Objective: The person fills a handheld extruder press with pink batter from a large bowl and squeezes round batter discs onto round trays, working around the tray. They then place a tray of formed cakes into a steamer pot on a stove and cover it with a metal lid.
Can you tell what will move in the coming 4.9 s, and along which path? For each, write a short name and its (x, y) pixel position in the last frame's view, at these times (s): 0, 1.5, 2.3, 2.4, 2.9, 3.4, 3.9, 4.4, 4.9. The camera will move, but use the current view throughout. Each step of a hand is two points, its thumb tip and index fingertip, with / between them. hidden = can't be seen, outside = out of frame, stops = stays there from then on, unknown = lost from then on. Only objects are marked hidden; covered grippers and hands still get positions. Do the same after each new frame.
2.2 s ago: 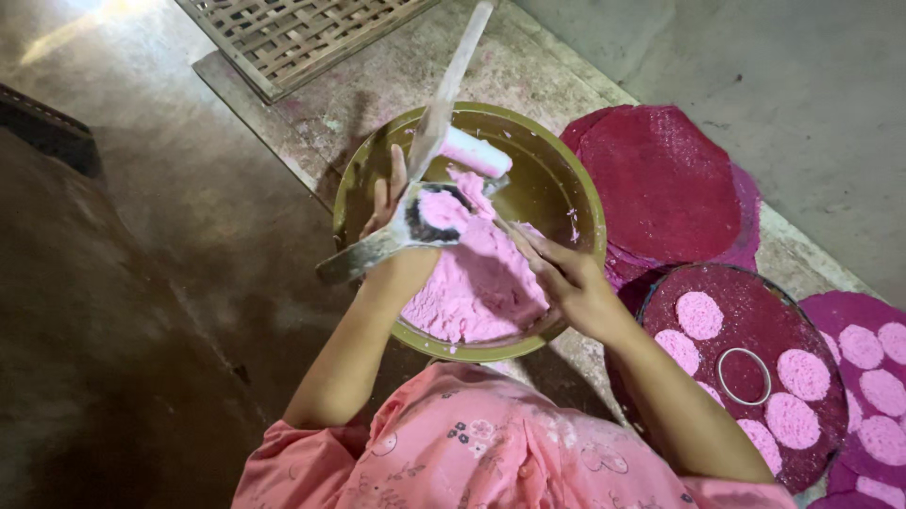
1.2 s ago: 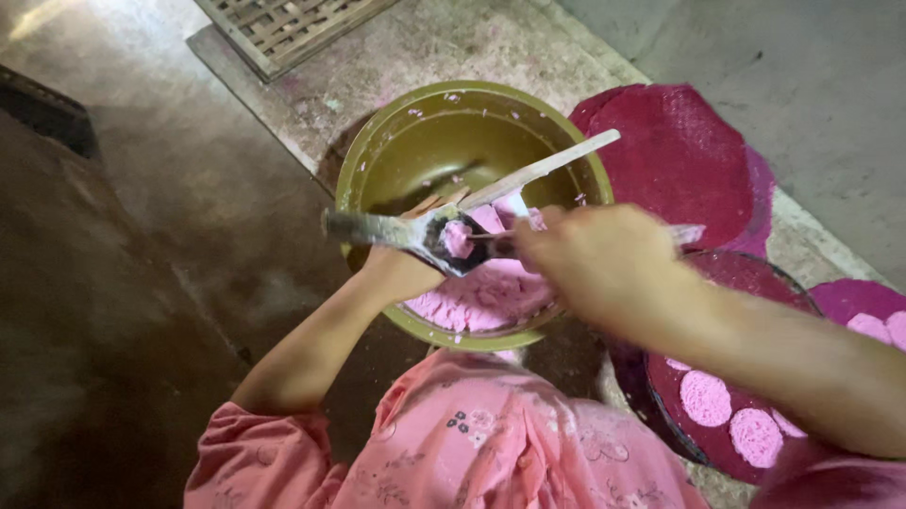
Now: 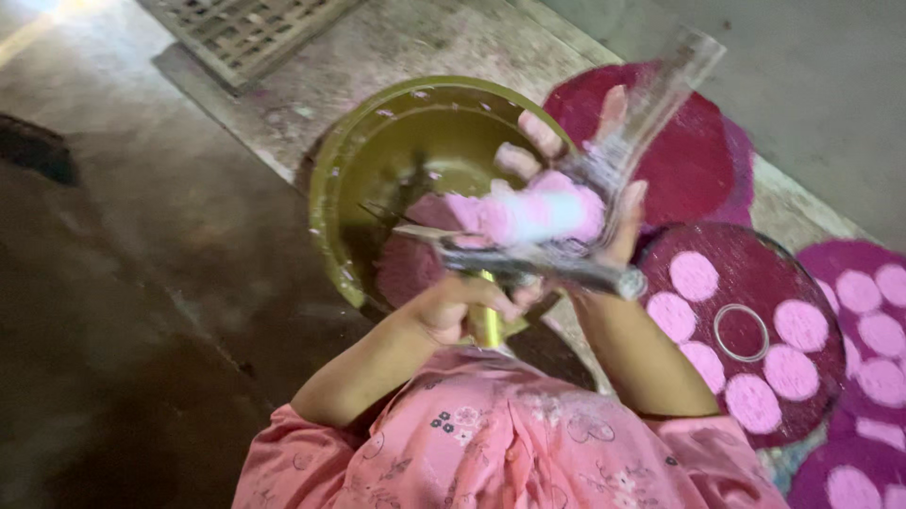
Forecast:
handheld extruder press with brass nozzle: (545, 233) outside (827, 359) (820, 339) (793, 326) (773, 307) (785, 312) (826, 309) outside
left hand: (498, 303)/(518, 277) (700, 344)/(715, 336) (778, 249)/(795, 248) (756, 236)/(769, 237) (735, 229)/(748, 240) (736, 203)/(742, 215) (746, 211)/(756, 220) (754, 264)/(767, 259) (691, 352)/(751, 308)
right hand: (661, 188)/(615, 106) outside/(864, 451) (900, 418)/(816, 437) (879, 391)/(810, 424) (842, 368)/(815, 422) (804, 352)/(776, 385) (824, 350)/(799, 394) (876, 378)/(809, 369) outside

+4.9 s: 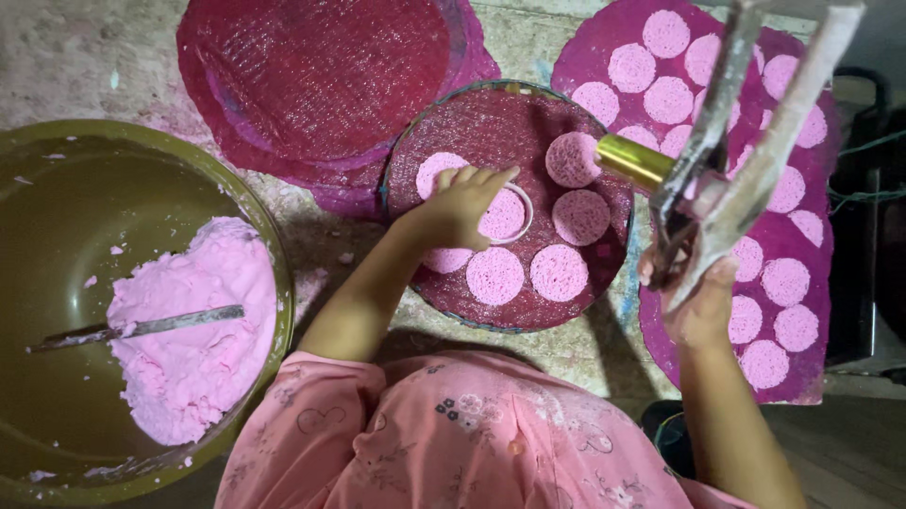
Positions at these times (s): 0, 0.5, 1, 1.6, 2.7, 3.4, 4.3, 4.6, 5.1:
handheld extruder press with brass nozzle: (701, 191) (716, 194) (573, 137) (551, 117) (555, 93) (616, 81) (693, 161) (699, 162) (698, 174)
small white ring mold: (503, 213) (524, 150) stops
left hand: (485, 246)/(513, 166) (519, 176)/(527, 102) (436, 13)/(508, 27) (431, 35)/(467, 62) outside/(477, 20) (499, 127)/(503, 95) (522, 178)/(542, 138) (538, 183)/(524, 104) (524, 194)/(546, 161)
right hand: (739, 268)/(674, 230) (744, 265)/(683, 222) (631, 151)/(613, 207) (598, 129)/(618, 174) (599, 111)/(610, 139) (651, 118)/(624, 152) (708, 212)/(653, 223) (712, 221)/(654, 229) (711, 228)/(655, 235)

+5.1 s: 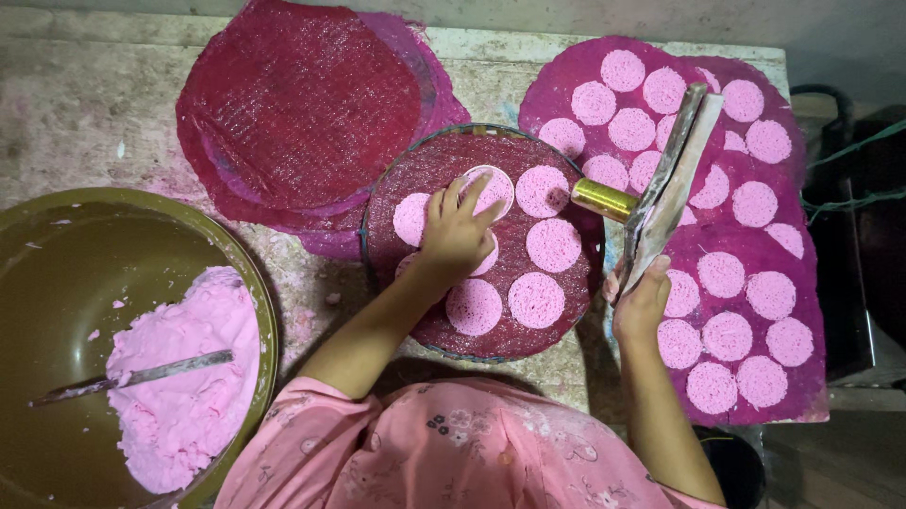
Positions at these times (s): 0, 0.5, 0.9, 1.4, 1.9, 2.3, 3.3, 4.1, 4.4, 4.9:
handheld extruder press with brass nozzle: (653, 206) (654, 208) (653, 211) (658, 213) (618, 205) outside outside outside outside outside
long flat metal spatula: (132, 378) (132, 378) (132, 378) (132, 378) (132, 378) (132, 378) (132, 378) (148, 420) (154, 437) (106, 392)
small white ring mold: (486, 194) (486, 194) (487, 193) (490, 179) (430, 153) stops
left hand: (489, 236)/(506, 204) (478, 242)/(502, 214) (486, 230)/(503, 197) (501, 204)/(467, 134) (519, 239)/(527, 143) (408, 458)/(438, 421) (35, 477)/(62, 450) outside outside (11, 475)/outside
right hand: (670, 258)/(621, 267) (670, 259)/(621, 267) (668, 261)/(619, 271) (675, 261)/(626, 270) (631, 283)/(603, 271) outside/(492, 454) outside (119, 396)/(134, 384) (174, 457)/(157, 445) (102, 406)/(111, 389)

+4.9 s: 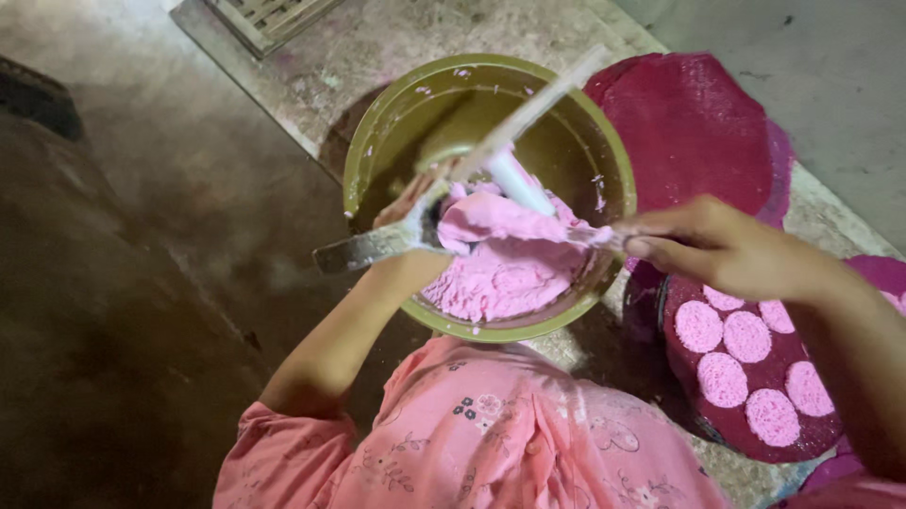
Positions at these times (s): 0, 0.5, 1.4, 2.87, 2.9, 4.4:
handheld extruder press with brass nozzle: (439, 209) (464, 213) (448, 161) (458, 198) (463, 204) (438, 149)
long flat metal spatula: (587, 236) (557, 235) (548, 175) (543, 218) (539, 217) (504, 195)
left hand: (476, 231)/(458, 179) (489, 244)/(479, 207) (473, 186)/(458, 140) (471, 222)/(474, 177) (473, 221)/(473, 175) (457, 170)/(433, 138)
right hand: (633, 249)/(602, 238) (624, 260)/(589, 235) (603, 219)/(584, 185) (607, 243)/(593, 227) (606, 242)/(592, 225) (528, 221)/(518, 189)

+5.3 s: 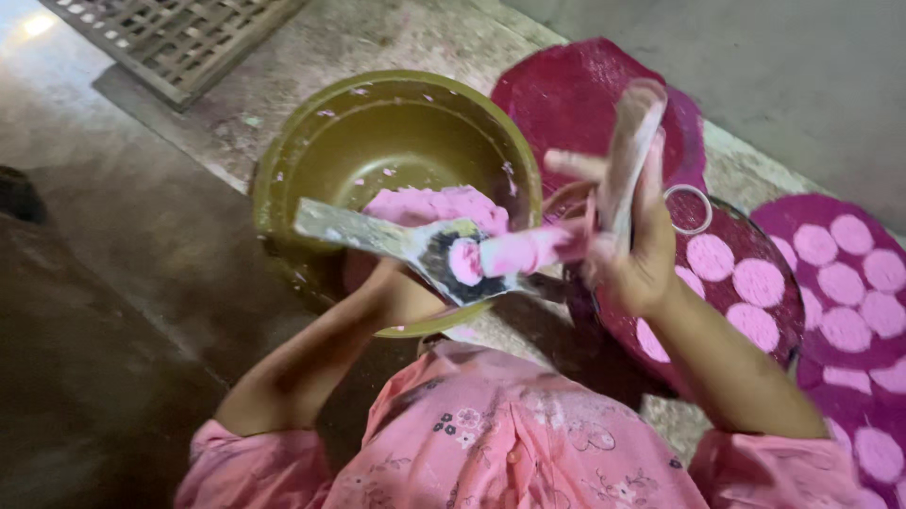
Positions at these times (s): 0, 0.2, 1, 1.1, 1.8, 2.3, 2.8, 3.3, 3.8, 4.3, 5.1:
handheld extruder press with brass nozzle: (495, 254) (546, 336) (812, 393) (841, 416) (830, 364) (825, 369) (734, 312) (676, 258) (697, 252) (691, 263) (730, 227)
small white ring mold: (687, 209) (687, 209) (687, 209) (687, 209) (687, 209) (621, 295) (637, 286) stops
round tray with dark red mesh liner: (701, 290) (701, 290) (679, 302) (666, 301) (687, 311) stops
left hand: (487, 296)/(491, 253) (518, 353)/(535, 309) (706, 207)/(693, 182) (669, 205)/(675, 196) (602, 333)/(601, 259) (618, 330)/(628, 247) (655, 215)/(691, 195) (588, 180)/(603, 176) (621, 169)/(636, 170) (610, 182)/(628, 183) (623, 227)/(617, 217)
right hand: (596, 249)/(653, 127) (589, 377)/(603, 360) (754, 480)/(740, 411) (777, 502)/(760, 432) (770, 442)/(764, 381) (770, 445)/(767, 388) (788, 356)/(706, 375) (714, 304)/(687, 349) (728, 300)/(713, 328) (720, 303)/(709, 349) (776, 300)/(720, 292)

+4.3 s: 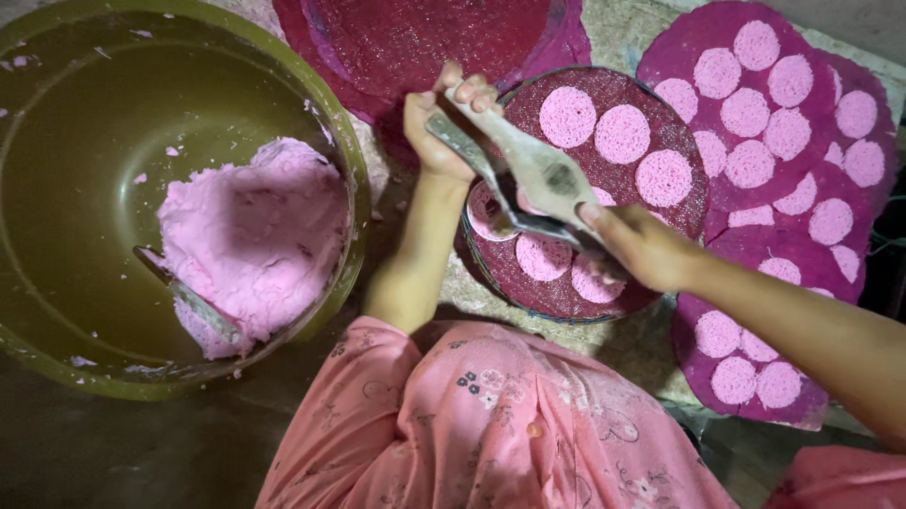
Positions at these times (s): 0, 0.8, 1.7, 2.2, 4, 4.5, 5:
handheld extruder press with brass nozzle: (535, 181) (568, 123) (390, 20) (454, 93) hidden hidden hidden
small white ring mold: (494, 211) (494, 211) (388, 280) (390, 286) hidden hidden hidden
left hand: (426, 86)/(448, 82) (472, 133)/(470, 113) (416, 310)/(384, 244) (472, 352)/(483, 331) (732, 392)/(729, 378) outside/(901, 474) outside
right hand: (587, 206)/(588, 254) (634, 204)/(586, 191) (381, 90)/(434, 34) (599, 360)/(629, 343) outside outside outside

